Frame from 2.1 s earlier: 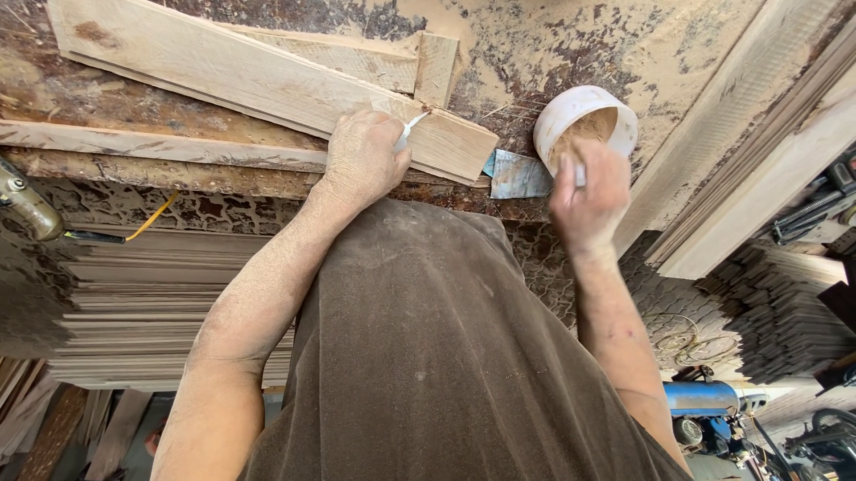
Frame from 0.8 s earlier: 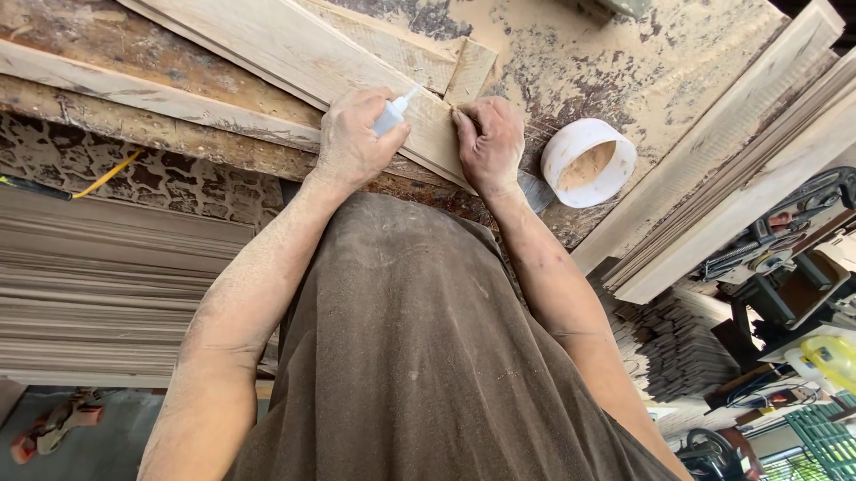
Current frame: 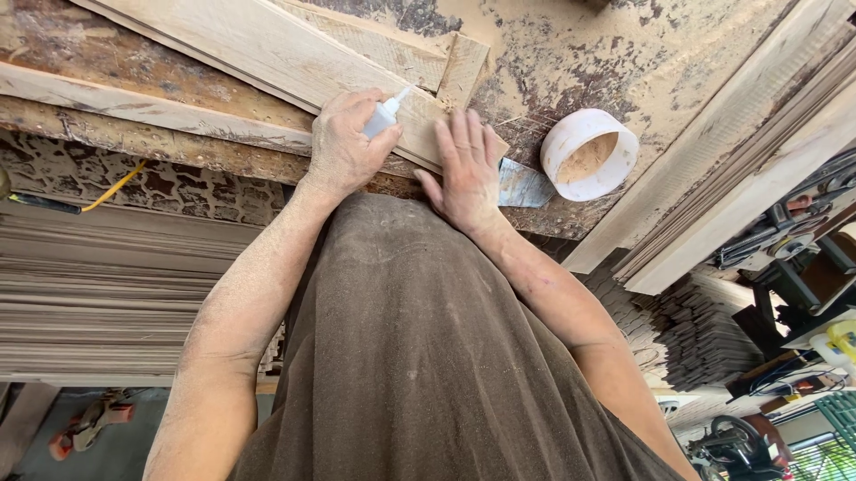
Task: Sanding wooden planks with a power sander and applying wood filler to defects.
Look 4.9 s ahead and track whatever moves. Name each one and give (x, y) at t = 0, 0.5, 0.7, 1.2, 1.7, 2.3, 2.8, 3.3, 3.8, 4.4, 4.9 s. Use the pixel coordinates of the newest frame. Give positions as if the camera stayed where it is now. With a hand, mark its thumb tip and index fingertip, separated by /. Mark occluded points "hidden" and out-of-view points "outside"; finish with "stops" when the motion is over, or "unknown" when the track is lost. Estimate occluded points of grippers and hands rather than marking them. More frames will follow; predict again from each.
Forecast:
light wooden plank: (288, 56) (288, 56) (288, 56) (288, 56) (288, 56) (245, 102) (129, 96) (144, 38) outside stops
small white glue bottle: (383, 118) (485, 130) (505, 132) (510, 142) (618, 317) (528, 288) (544, 292) stops
olive power sander with yellow-rimmed disc: (4, 183) (4, 183) (4, 183) (4, 183) (4, 183) (4, 183) (4, 183) (4, 183) outside outside (80, 282)
left hand: (394, 127)/(379, 110) (402, 145)/(397, 138) (409, 150)/(401, 145) (408, 149)/(396, 145) (401, 202)/(400, 175) (196, 127)/(214, 101) (63, 152)/(69, 128) (91, 132)/(68, 90) outside unknown
right hand: (417, 172)/(439, 119) (420, 188)/(426, 163) (439, 189)/(444, 180) (436, 192)/(445, 181) (481, 216)/(497, 205) (522, 219)/(562, 227) (386, 242)/(379, 246) (371, 226)/(369, 234) (330, 209)/(342, 205) (224, 200)/(243, 181) (293, 197)/(304, 166)

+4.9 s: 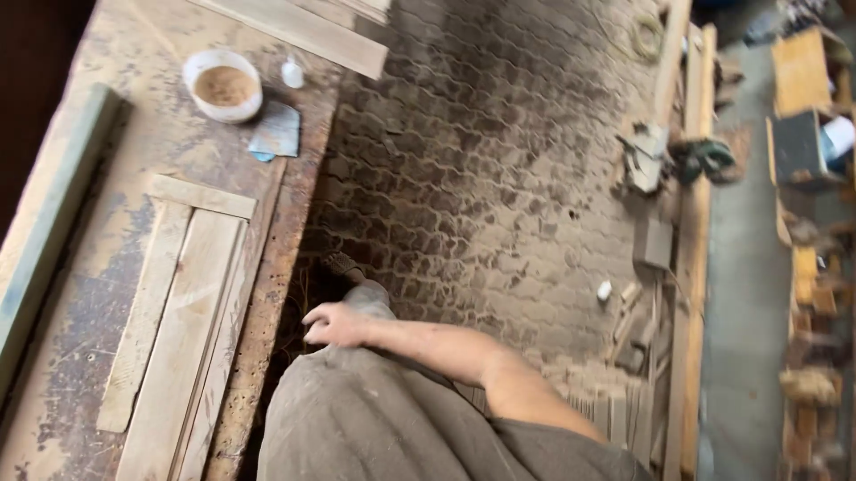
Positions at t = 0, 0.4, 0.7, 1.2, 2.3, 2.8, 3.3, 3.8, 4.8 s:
olive power sander with yellow-rimmed disc: (177, 464) (231, 396) (212, 397) outside (172, 369) (164, 429) outside (150, 459) outside
right hand: (308, 340)/(305, 322) (247, 423)/(234, 426) (213, 423)/(210, 423) outside/(139, 462) (188, 379)/(197, 356) (196, 411)/(205, 411) outside (180, 462)/(181, 431) outside/(196, 474)

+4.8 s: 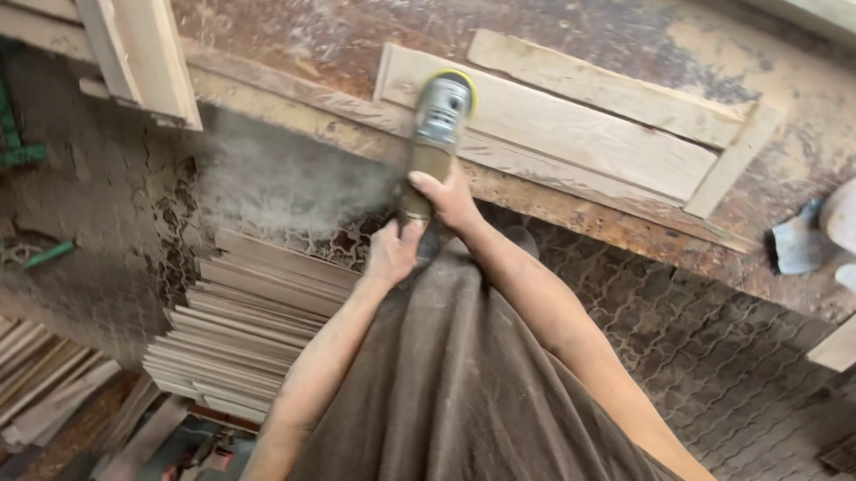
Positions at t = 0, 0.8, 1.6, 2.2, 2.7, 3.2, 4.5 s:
olive power sander with yellow-rimmed disc: (429, 160) (561, 206) (474, 188) (424, 185) (510, 196) (494, 183) (367, 149)
left hand: (418, 225)/(410, 229) (524, 251)/(502, 242) (450, 248)/(439, 240) (405, 241)/(405, 240) (485, 252)/(462, 254) (480, 246)/(464, 244) (344, 175)/(346, 168)
right hand: (414, 177)/(417, 161) (558, 214)/(543, 203) (457, 206)/(454, 197) (406, 205)/(413, 184) (498, 208)/(495, 198) (482, 198)/(488, 182) (358, 166)/(363, 159)

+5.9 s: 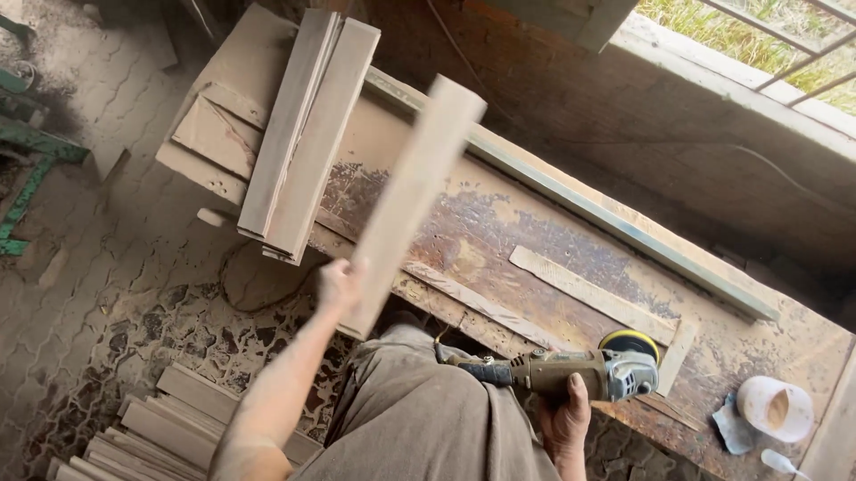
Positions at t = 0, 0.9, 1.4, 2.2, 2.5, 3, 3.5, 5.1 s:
light wooden plank: (836, 434) (836, 434) (836, 434) outside (693, 409) (503, 326) (525, 335) (477, 344)
olive power sander with yellow-rimmed disc: (562, 374) (618, 412) (524, 360) (499, 422) (483, 440) (416, 480) (392, 467) hidden
left hand: (363, 259)/(355, 281) (594, 379)/(603, 388) (528, 394)/(527, 374) (517, 448)/(512, 430) (499, 461)/(495, 441) outside/(433, 475) (404, 480)/(404, 461) (408, 333)/(383, 306)
right hand: (576, 377)/(556, 354) (607, 429)/(607, 403) outside outside outside (607, 427)/(612, 374) (581, 387)/(577, 351) outside

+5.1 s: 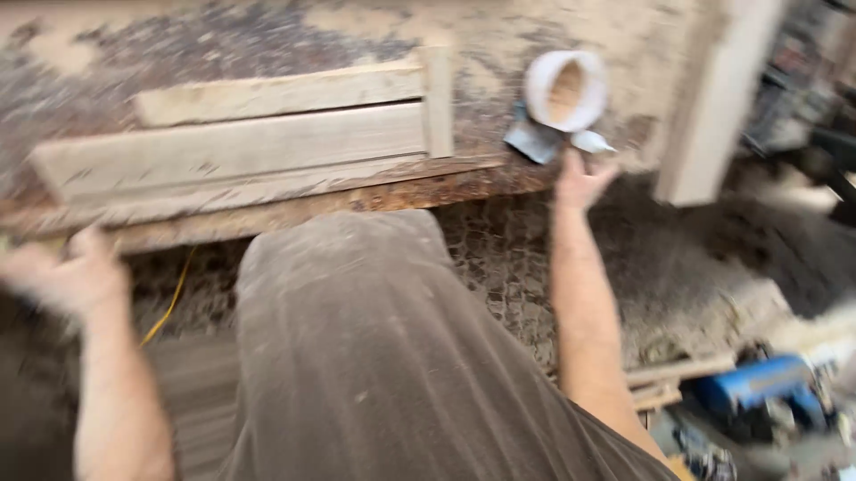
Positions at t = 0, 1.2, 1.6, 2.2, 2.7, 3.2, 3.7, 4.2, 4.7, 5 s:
small white glue bottle: (588, 142) (213, 229) (157, 223) (173, 217) (126, 233) (128, 234) (129, 246) (124, 253) (127, 259) (114, 264)
left hand: (110, 247)/(38, 244) (164, 263)/(173, 270) (98, 263)/(101, 260) (126, 253)/(132, 259) (93, 257)/(101, 261) (106, 254)/(111, 253) (118, 262)/(124, 268) (124, 263)/(130, 265) (133, 266)/(139, 271) (127, 265)/(133, 269)
right hand: (569, 152)/(606, 155) (277, 228)/(296, 217) (291, 212)/(309, 209) (289, 213)/(307, 210) (290, 212)/(308, 209) (285, 211)/(303, 208) (285, 211)/(300, 209) (289, 208)/(304, 206) stops

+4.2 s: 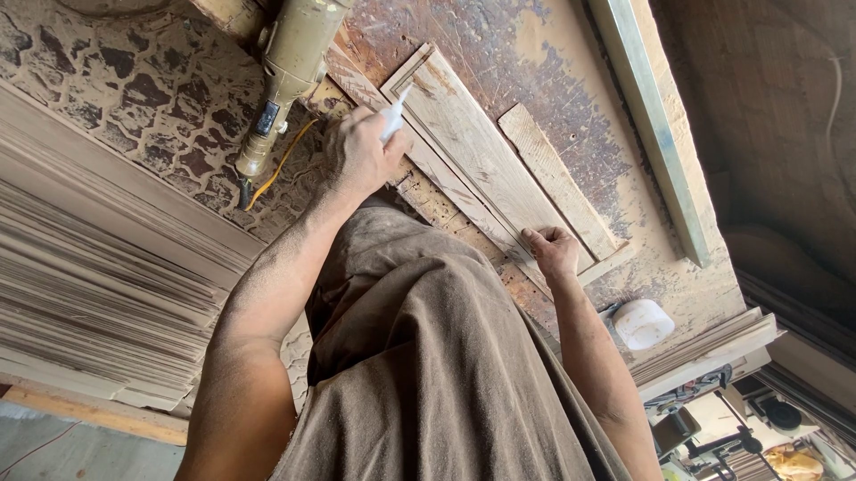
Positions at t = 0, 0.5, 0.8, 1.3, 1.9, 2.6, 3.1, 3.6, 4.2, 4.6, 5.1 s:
small white glue bottle: (392, 119) (395, 128) (391, 124) (484, 182) (621, 360) (636, 381) stops
olive power sander with yellow-rimmed disc: (297, 48) (297, 48) (297, 48) (297, 48) (297, 48) (297, 48) outside (453, 233) (450, 187) (519, 283) (494, 237)
left hand: (399, 135)/(393, 136) (397, 141)/(388, 146) (394, 136)/(386, 139) (465, 187)/(458, 189) (541, 317)/(532, 296) (408, 99)/(379, 58) (417, 81)/(396, 21) (457, 273)/(442, 256) (471, 271)/(435, 267) (531, 331)/(500, 313) (508, 307)/(469, 284)
right hand: (523, 232)/(535, 242) (526, 230)/(538, 241) (526, 228)/(537, 239) (530, 224)/(534, 227) (598, 341)/(603, 340) (567, 368)/(567, 373) (497, 256)/(496, 235) (533, 262)/(510, 220) (546, 241)/(538, 210) (591, 327)/(579, 306) (548, 292)/(531, 273)

